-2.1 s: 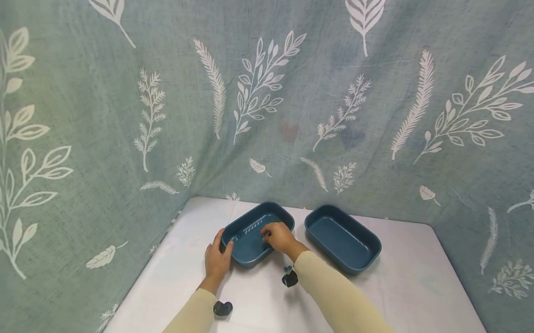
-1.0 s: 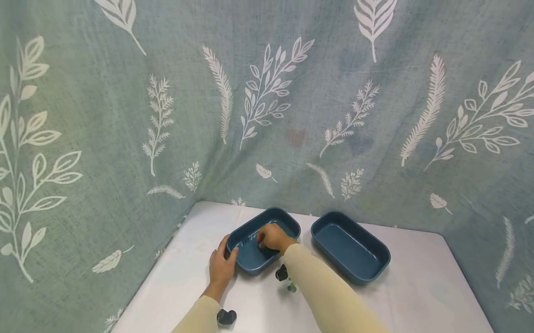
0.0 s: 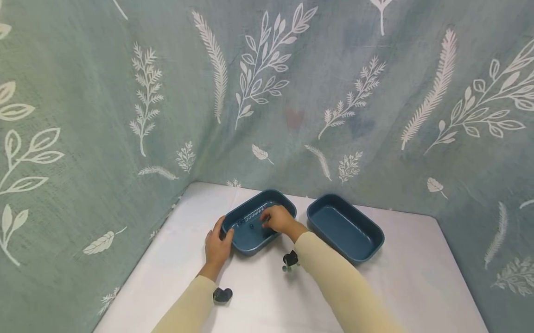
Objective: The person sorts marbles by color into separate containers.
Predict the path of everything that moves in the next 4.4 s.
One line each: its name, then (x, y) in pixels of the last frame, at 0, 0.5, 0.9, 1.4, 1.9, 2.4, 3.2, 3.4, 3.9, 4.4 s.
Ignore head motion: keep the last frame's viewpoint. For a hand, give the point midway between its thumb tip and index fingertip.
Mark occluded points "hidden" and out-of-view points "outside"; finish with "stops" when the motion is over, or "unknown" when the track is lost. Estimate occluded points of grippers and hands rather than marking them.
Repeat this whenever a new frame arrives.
blue glass marble: hidden hidden hidden hidden hidden (300, 255) (300, 255) (300, 255) (301, 248) (295, 231)
right hand: (252, 223) (273, 223) (286, 238) (292, 250) (292, 255) (291, 254) (290, 255) (291, 254) (292, 247) (285, 231)

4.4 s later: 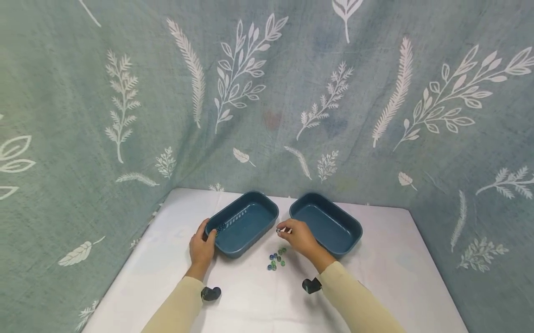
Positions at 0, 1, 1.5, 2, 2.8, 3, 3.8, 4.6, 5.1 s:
blue glass marble: (278, 230) (259, 214) (255, 214) (251, 215) (247, 224) (248, 225) hidden (226, 247) (226, 247)
right hand: (268, 231) (249, 216) (245, 217) (241, 218) (238, 228) (238, 229) (243, 223) (264, 244) (261, 253)

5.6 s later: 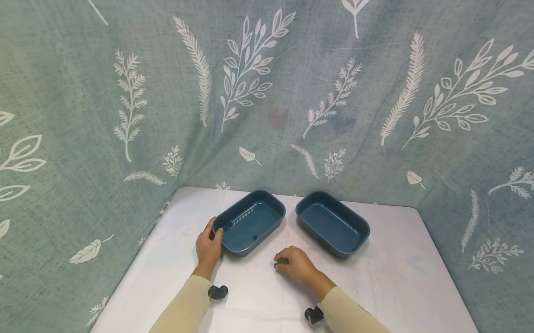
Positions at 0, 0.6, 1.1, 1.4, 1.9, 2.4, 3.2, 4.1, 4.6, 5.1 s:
blue glass marble: (275, 265) (276, 266) (275, 265) (276, 260) (277, 248) (274, 236) (262, 220) stops
right hand: (265, 262) (264, 266) (264, 263) (265, 259) (266, 247) (262, 235) (251, 220) (249, 218) (248, 221) (250, 222)

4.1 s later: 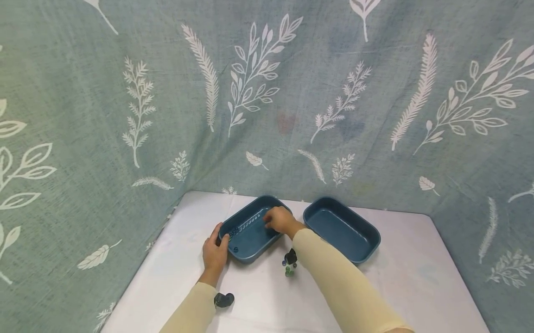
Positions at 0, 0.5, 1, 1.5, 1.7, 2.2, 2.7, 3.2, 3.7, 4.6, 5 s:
blue glass marble: (266, 225) (265, 227) (265, 228) (265, 229) (263, 239) (263, 239) (263, 239) (263, 239) (263, 239) (263, 239) hidden
right hand: (255, 223) (255, 226) (256, 228) (255, 225) (256, 223) (264, 229) (274, 243) (274, 256) (272, 261) stops

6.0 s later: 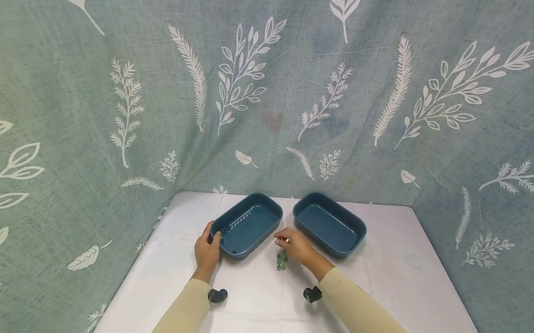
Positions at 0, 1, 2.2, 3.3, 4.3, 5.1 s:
blue glass marble: (275, 239) (275, 232) (256, 222) (256, 229) hidden hidden
right hand: (265, 239) (263, 233) (244, 224) (248, 229) (259, 231) (268, 253)

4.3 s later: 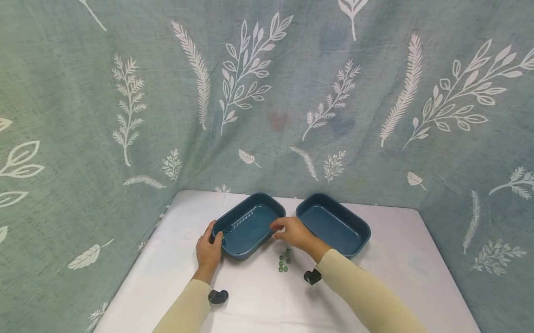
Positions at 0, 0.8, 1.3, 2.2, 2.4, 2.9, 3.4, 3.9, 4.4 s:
blue glass marble: (281, 257) (281, 257) (280, 255) (281, 256) (280, 256) (279, 250) (281, 239) (278, 229) (272, 223)
right hand: (262, 231) (271, 254) (271, 255) (271, 257) (271, 255) (270, 250) (272, 239) (268, 229) (262, 224)

